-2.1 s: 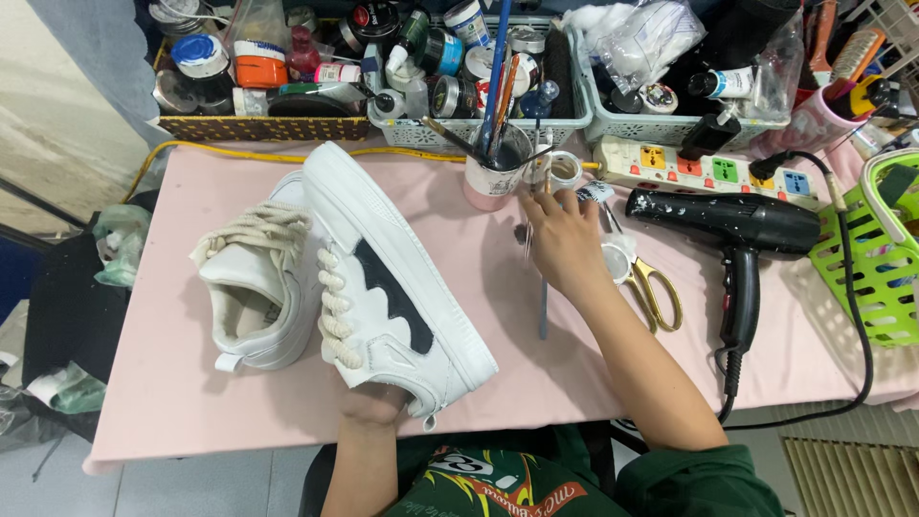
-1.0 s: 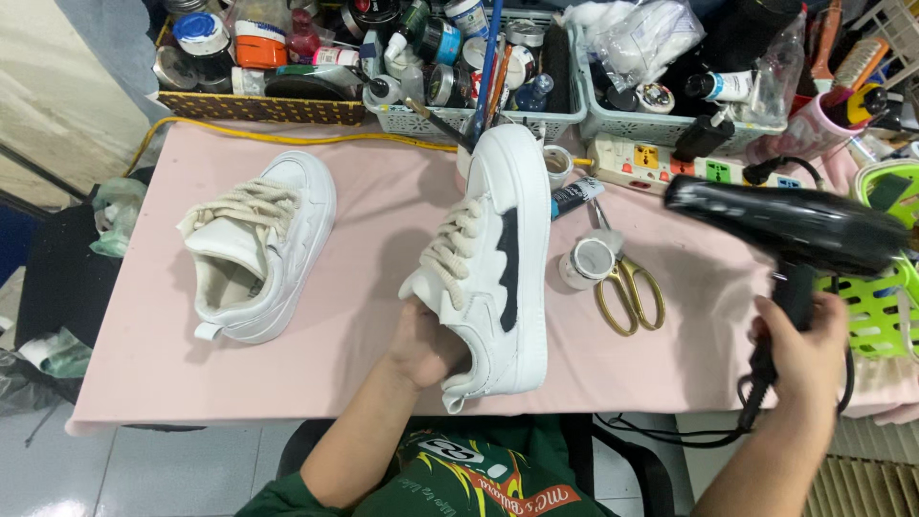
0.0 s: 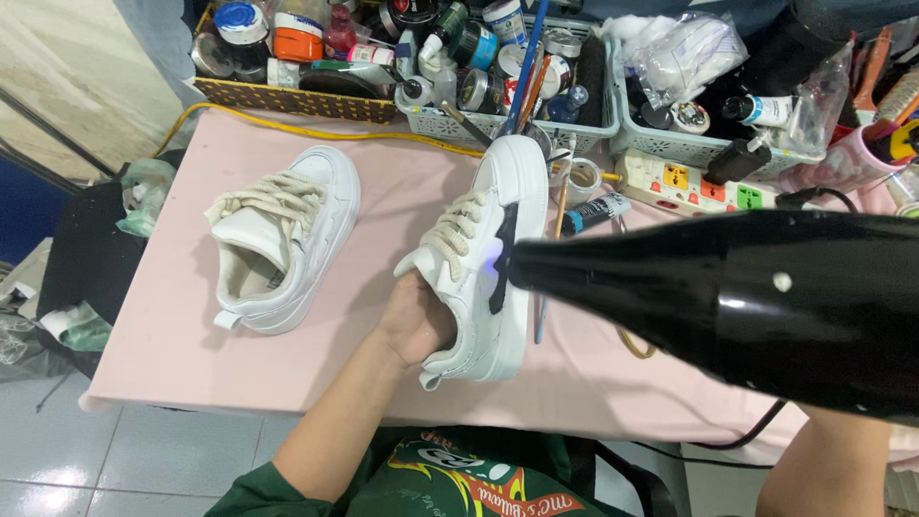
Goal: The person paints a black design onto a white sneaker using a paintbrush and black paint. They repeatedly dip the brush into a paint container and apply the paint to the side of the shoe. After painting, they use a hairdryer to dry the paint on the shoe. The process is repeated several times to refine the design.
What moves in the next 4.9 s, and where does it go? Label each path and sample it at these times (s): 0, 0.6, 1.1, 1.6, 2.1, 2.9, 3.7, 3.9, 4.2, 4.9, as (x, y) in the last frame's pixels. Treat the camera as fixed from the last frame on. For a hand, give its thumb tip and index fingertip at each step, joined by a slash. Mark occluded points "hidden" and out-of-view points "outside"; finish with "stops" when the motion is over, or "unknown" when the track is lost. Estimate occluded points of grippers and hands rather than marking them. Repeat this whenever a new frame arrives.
black hair dryer: (768, 304) (772, 322) (780, 335) (763, 311) (766, 335) (764, 335) (757, 366) (763, 355) (762, 349) (768, 355)
left hand: (434, 244)/(479, 241) (428, 244)/(467, 238) (434, 239)/(474, 238) (441, 225)/(485, 227) (434, 240)/(469, 244) (431, 246)/(469, 248) (431, 243)/(466, 244) (430, 235)/(468, 237) stops
right hand: (763, 312)/(811, 277) (771, 292)/(825, 262) (776, 288)/(829, 263) (770, 283)/(816, 261) (772, 287)/(817, 268) (768, 289)/(807, 275) (770, 293)/(805, 283) (768, 294)/(800, 286) (769, 297)/(800, 289) (777, 303)/(805, 301)

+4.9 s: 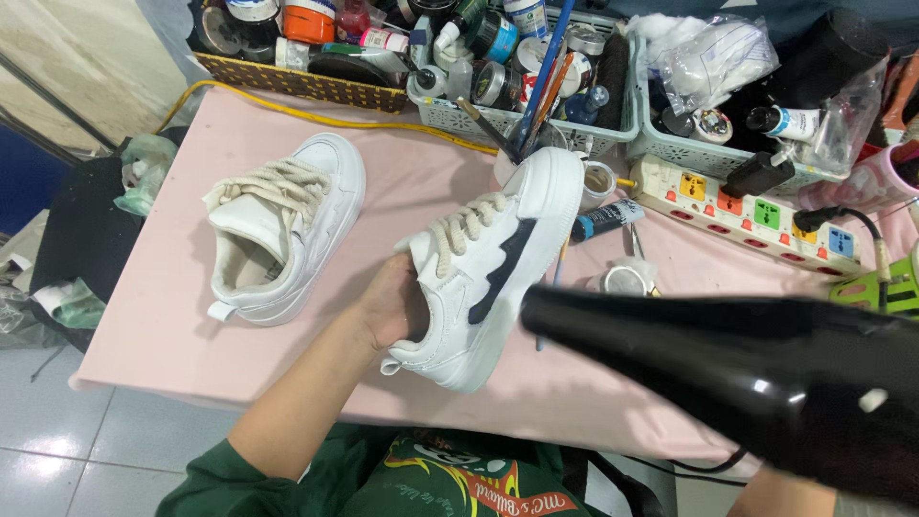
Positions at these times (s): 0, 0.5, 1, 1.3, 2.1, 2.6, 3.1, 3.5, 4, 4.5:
white sneaker with black side design: (482, 270) (463, 271) (446, 276) (433, 276) (427, 287) (423, 286) (411, 250) (420, 266) stops
black hair dryer: (775, 381) (845, 280) (780, 271) stops
long wooden paintbrush with blue end: (559, 267) (559, 267) (559, 267) (559, 267) (657, 191) (815, 262) (812, 322) (807, 325) (816, 361) (819, 386)
left hand: (433, 236)/(477, 242) (410, 267)/(448, 255) (385, 287)/(420, 271) (374, 293)/(412, 274) (371, 301)/(410, 285) (370, 283)/(405, 271) (396, 280)/(390, 280) (589, 320)/(584, 259) (593, 311)/(583, 239) (611, 309)/(616, 251)
right hand: (788, 327)/(818, 327) (804, 341)/(839, 342) (755, 293)/(775, 291) (585, 238)/(586, 227) (644, 218)/(647, 213) (764, 242)/(771, 255) (752, 295)/(757, 304) (786, 307)/(774, 321) (801, 343)/(769, 354) (807, 366)/(786, 359)

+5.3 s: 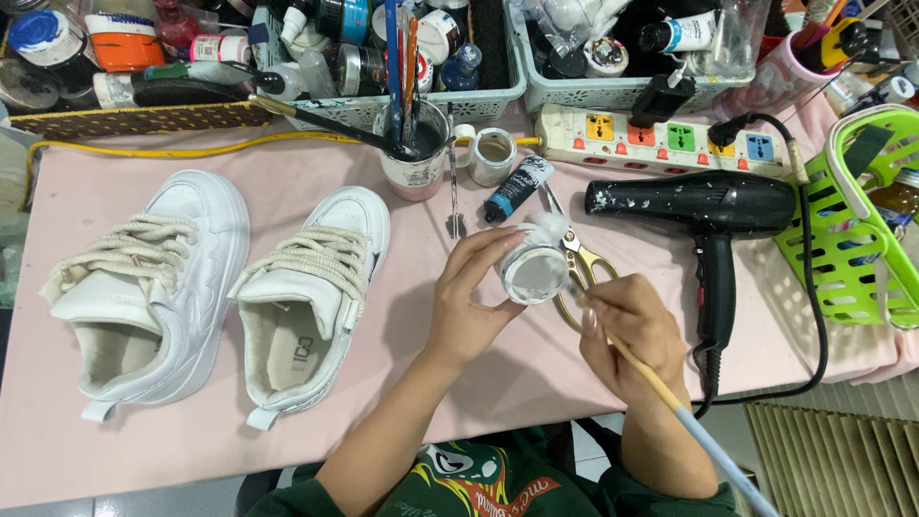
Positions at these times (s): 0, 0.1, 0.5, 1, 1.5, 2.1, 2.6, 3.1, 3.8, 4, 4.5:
long wooden paintbrush with blue end: (661, 388) (640, 389) (647, 397) (632, 393) (677, 390) (736, 296) (741, 295) (722, 289) (725, 267) (732, 272) (744, 292)
small jar of white paint: (533, 271) (533, 267) (527, 264) (529, 261) (526, 262) (525, 262) (518, 250) (523, 252) (531, 253) (518, 252) (513, 248)
left hand: (531, 299)/(520, 235) (531, 295)/(518, 233) (528, 290)/(513, 232) (522, 289)/(512, 236) (521, 287)/(512, 233) (520, 287)/(511, 240) (510, 279)/(493, 222) (531, 284)/(494, 212) (533, 279)/(485, 203) (519, 277)/(481, 205) (511, 278)/(495, 217)
right hand: (571, 308)/(590, 305) (566, 307)/(583, 304) (558, 314)/(575, 316) (557, 301)/(574, 302) (564, 311)/(579, 307) (658, 266)/(663, 275) (675, 267)/(679, 275) (700, 269)/(691, 282) (595, 249)/(602, 259) (656, 250)/(659, 263) (684, 266)/(684, 276)

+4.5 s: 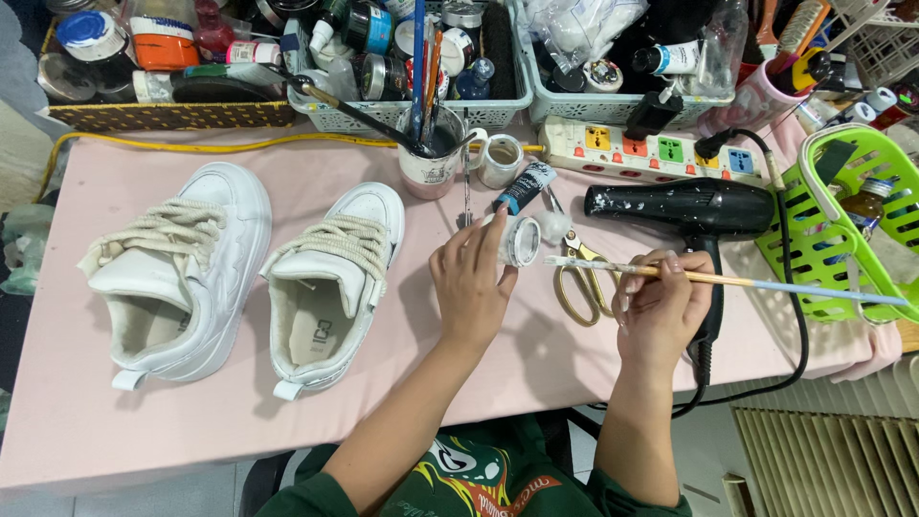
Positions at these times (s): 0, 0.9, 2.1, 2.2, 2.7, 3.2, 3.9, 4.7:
white sneaker with black side design: (332, 286) (332, 286) (332, 286) (332, 286) (332, 286) (332, 286) (344, 277) (320, 246)
long wooden paintbrush with blue end: (725, 280) (736, 323) (709, 224) (715, 233) (688, 282) (652, 284) (653, 289) (552, 343)
small jar of white paint: (515, 241) (532, 255) stops
left hand: (512, 271)/(499, 211) (540, 285)/(497, 211) (533, 273)/(500, 196) (533, 275)/(499, 195) (395, 273)/(423, 240) (293, 310)/(301, 289) (349, 270)/(349, 298) (239, 300)/(276, 262)
right hand: (672, 257)/(672, 266) (678, 301)/(685, 293) (586, 224)/(592, 225) (616, 226)/(620, 227) (661, 277)/(655, 280) (639, 276)/(628, 285) (636, 280)/(616, 280) (506, 323)/(531, 315)

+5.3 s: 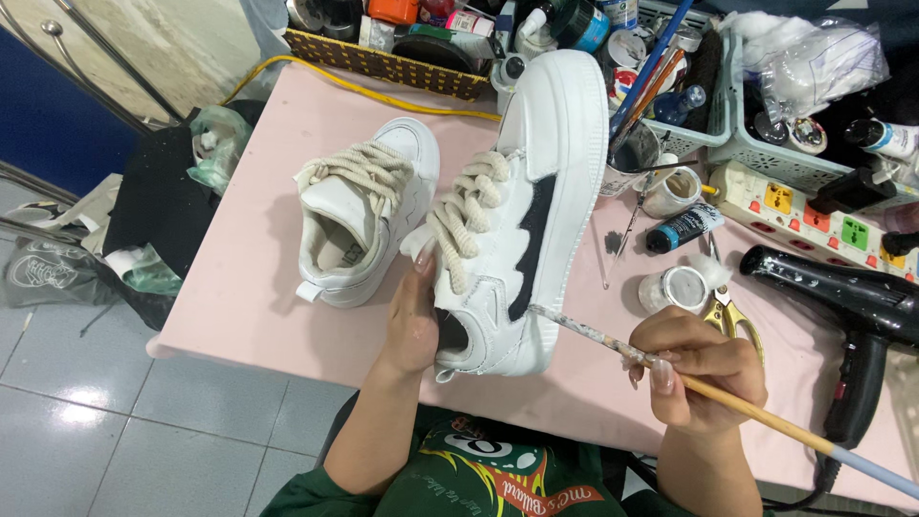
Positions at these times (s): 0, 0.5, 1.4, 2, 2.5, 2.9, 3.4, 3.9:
left hand: (417, 269)/(451, 235) (424, 266)/(461, 244) (433, 284)/(441, 248) (425, 271)/(463, 248) (425, 269)/(459, 246) (424, 272)/(463, 247) stops

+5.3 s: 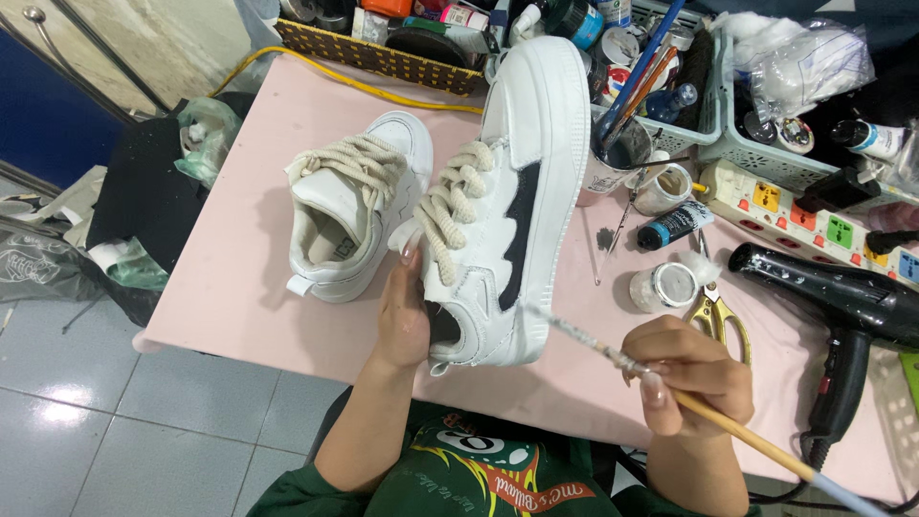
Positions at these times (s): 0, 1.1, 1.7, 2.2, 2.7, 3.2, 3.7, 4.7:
white sneaker with black side design: (500, 213) (489, 216) (500, 218) (515, 223) (498, 222) (494, 221) (498, 224) (505, 231)
long wooden paintbrush with blue end: (696, 406) (738, 381) (753, 348) (731, 314) (640, 390) (692, 401) (675, 402) (784, 283)
left hand: (399, 257)/(437, 225) (394, 239)/(435, 215) (398, 243)/(441, 217) (417, 255)/(448, 231) (412, 244)/(449, 220) (424, 241)/(446, 213) (418, 239)/(454, 216) (432, 246)/(454, 221)
right hand: (644, 364)/(671, 366) (715, 353)/(720, 359) (733, 320)/(749, 319) (663, 282)/(677, 314) (621, 342)/(649, 370) (607, 295)/(621, 320) (612, 284)/(627, 320) (677, 202)/(675, 250)

